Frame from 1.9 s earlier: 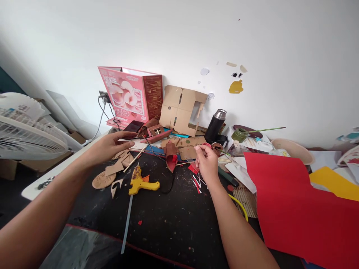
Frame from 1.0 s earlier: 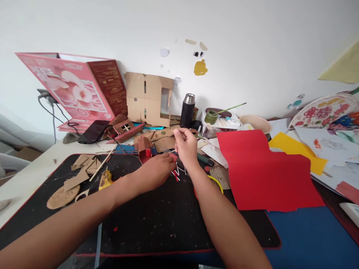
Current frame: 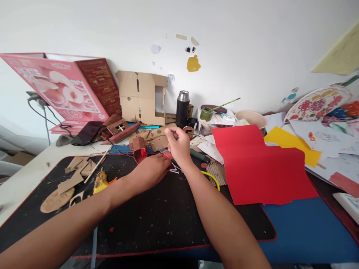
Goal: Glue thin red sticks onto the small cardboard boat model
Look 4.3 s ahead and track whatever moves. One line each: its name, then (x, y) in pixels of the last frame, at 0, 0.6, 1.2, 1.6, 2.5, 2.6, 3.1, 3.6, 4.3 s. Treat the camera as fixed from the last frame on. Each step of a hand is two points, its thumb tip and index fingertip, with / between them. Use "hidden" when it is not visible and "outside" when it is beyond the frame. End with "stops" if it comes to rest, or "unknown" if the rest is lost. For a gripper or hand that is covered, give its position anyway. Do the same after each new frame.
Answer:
thin red stick: hidden (141, 146) (141, 151) (141, 151) (145, 150) (145, 151) (142, 158) (144, 157) (146, 158)
left hand: (168, 167)/(169, 169) (138, 151)/(137, 151) (141, 155)/(139, 154) (141, 155)/(138, 154) (142, 168)/(142, 166) (141, 168)/(142, 168) (138, 175)/(140, 176) (137, 176)/(139, 179) (138, 177)/(140, 181)
right hand: (166, 129)/(165, 132) (149, 138)/(152, 144) (143, 145)/(147, 148) (143, 145)/(147, 149) (150, 143)/(151, 146) (149, 145)/(150, 148) (145, 153)/(145, 156) (145, 153)/(146, 155) (146, 153)/(148, 155)

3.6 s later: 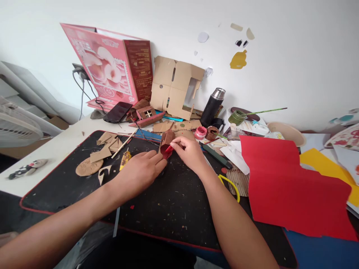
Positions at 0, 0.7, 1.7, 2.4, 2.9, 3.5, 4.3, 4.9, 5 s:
left hand: (161, 164)/(162, 167) (161, 166)/(162, 170) (162, 157)/(161, 158) (166, 146)/(164, 145) stops

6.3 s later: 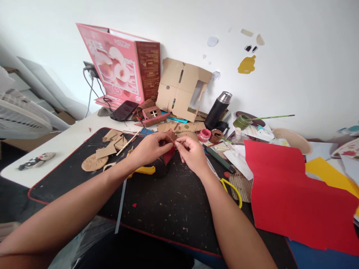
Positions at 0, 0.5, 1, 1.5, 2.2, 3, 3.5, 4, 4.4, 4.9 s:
yellow hot glue gun: (140, 170) (140, 170) (140, 170) (130, 167) (120, 172) (122, 177) stops
scissors with red and yellow handles: (224, 184) (224, 184) (224, 184) (224, 184) (224, 184) (219, 186) (219, 187) (217, 182) (197, 182) (188, 184)
thin red stick: (173, 142) (171, 143) (142, 135) (133, 134) (123, 133) (152, 147) (157, 150) (175, 144) (178, 143) (178, 144)
left hand: (174, 144)/(172, 147) (171, 144)/(169, 147) (143, 134)/(140, 138) (131, 133)/(130, 137) (120, 134)/(119, 138) (149, 146)/(146, 149) (158, 151)/(154, 155) (177, 143)/(168, 150) (181, 145)/(174, 150) (182, 145)/(175, 150)
right hand: (175, 142)/(175, 144) (173, 144)/(172, 146) (141, 172)/(141, 165) (144, 172)/(143, 166) (138, 176)/(142, 171) (221, 189)/(218, 181) (222, 191)/(221, 186) (229, 182)/(210, 180) (211, 176)/(189, 177) (180, 187)/(173, 169)

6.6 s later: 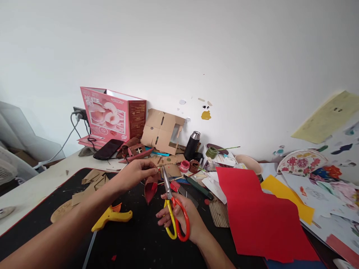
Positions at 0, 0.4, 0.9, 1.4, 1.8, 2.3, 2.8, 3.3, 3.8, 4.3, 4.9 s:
scissors with red and yellow handles: (172, 204) (171, 203) (175, 205) (173, 203) (174, 203) (173, 203) (174, 204) (178, 205) (198, 210) (192, 212) (192, 211)
thin red stick: (161, 170) (159, 168) (161, 168) (164, 174) (166, 176) (165, 176) (165, 177) (168, 179) (164, 177) (166, 178) (168, 178)
left hand: (162, 170)/(156, 176) (161, 168)/(155, 174) (163, 168)/(157, 173) (165, 173)/(160, 178) (166, 174)/(162, 179) (165, 175)/(162, 179) (166, 176)/(161, 181) (169, 177)/(163, 182) (168, 176)/(163, 177) (168, 179)/(165, 176) (170, 178)/(167, 174)
right hand: (175, 205)/(161, 198) (175, 204)/(162, 199) (176, 194)/(162, 200) (161, 198)/(162, 201) (160, 198)/(162, 202) (159, 199)/(161, 202) (159, 200)/(163, 205) (163, 200)/(167, 207) (189, 208)/(194, 208) (198, 215)/(194, 210) (170, 176)/(169, 181)

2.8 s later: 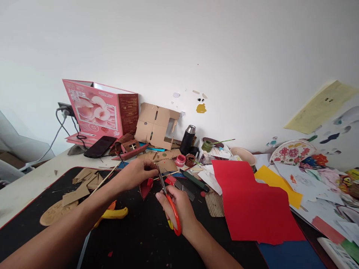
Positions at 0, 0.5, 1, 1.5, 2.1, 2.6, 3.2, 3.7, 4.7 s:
scissors with red and yellow handles: (168, 199) (171, 200) (194, 202) (189, 205) (187, 210) stops
thin red stick: (160, 173) (163, 174) (158, 172) (160, 173) (163, 173) (163, 176) (161, 179) (158, 181) (156, 187)
left hand: (161, 171)/(157, 176) (164, 172)/(158, 177) (162, 171)/(158, 172) (163, 174)/(160, 171) (165, 173)/(162, 169) (166, 175)/(164, 173) (161, 179)/(157, 183) (160, 185)/(152, 193) (157, 183)/(148, 196)
right hand: (155, 196)/(159, 199) (159, 195)/(163, 202) (186, 201)/(191, 200) (194, 207)/(190, 203) (165, 171)/(164, 176) (162, 174)/(163, 178) (167, 174)/(168, 179) (163, 177)/(165, 181) (162, 179)/(163, 185)

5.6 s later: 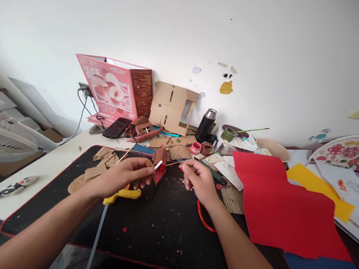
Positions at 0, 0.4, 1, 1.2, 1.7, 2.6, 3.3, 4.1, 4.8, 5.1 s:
yellow hot glue gun: (121, 194) (121, 194) (105, 191) (104, 191) (105, 170) (146, 150) (144, 155) stops
thin red stick: (158, 165) (130, 144) (107, 146) (103, 146) (69, 132) (130, 146) (136, 154) stops
left hand: (159, 170)/(151, 178) (132, 150)/(127, 158) (107, 153)/(108, 160) (103, 153)/(104, 160) (76, 142)/(77, 145) (130, 149)/(131, 154) (135, 157)/(135, 163) stops
right hand: (182, 165)/(180, 170) (149, 190)/(151, 190) (119, 202)/(127, 190) (121, 196)/(126, 189) (121, 182)/(124, 177) (153, 154)/(152, 164) (150, 163)/(153, 173) stops

